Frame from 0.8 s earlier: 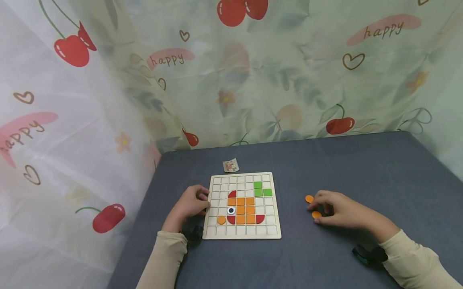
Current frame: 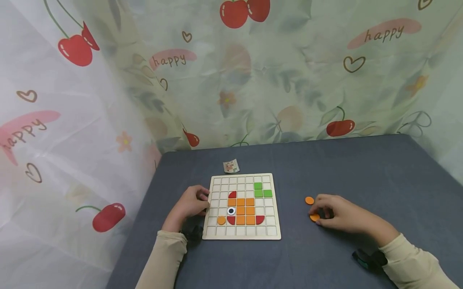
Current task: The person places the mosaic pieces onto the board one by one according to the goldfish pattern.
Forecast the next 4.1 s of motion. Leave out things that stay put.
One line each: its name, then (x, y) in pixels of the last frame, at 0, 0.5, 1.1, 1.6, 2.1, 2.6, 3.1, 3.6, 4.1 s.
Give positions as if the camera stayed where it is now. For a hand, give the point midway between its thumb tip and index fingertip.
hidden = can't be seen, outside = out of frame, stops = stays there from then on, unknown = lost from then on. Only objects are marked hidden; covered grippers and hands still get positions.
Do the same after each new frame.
orange round mosaic piece: (315, 218) (298, 213) (269, 210) (240, 210) (221, 210) (214, 211) stops
right hand: (309, 216) (292, 213) (266, 209) (239, 208) (221, 209) (215, 210) (214, 211) (215, 207) (240, 193)

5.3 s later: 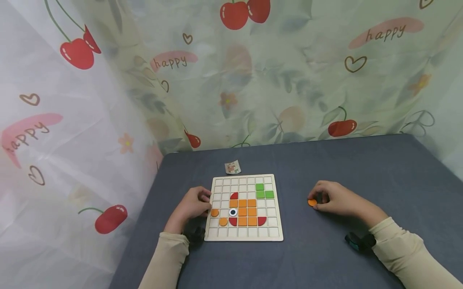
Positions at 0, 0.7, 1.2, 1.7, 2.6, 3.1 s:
orange round mosaic piece: (313, 202) (311, 203) (295, 197) (258, 192) (219, 196) (217, 196)
right hand: (308, 201) (307, 201) (291, 196) (255, 192) (219, 195) (216, 195)

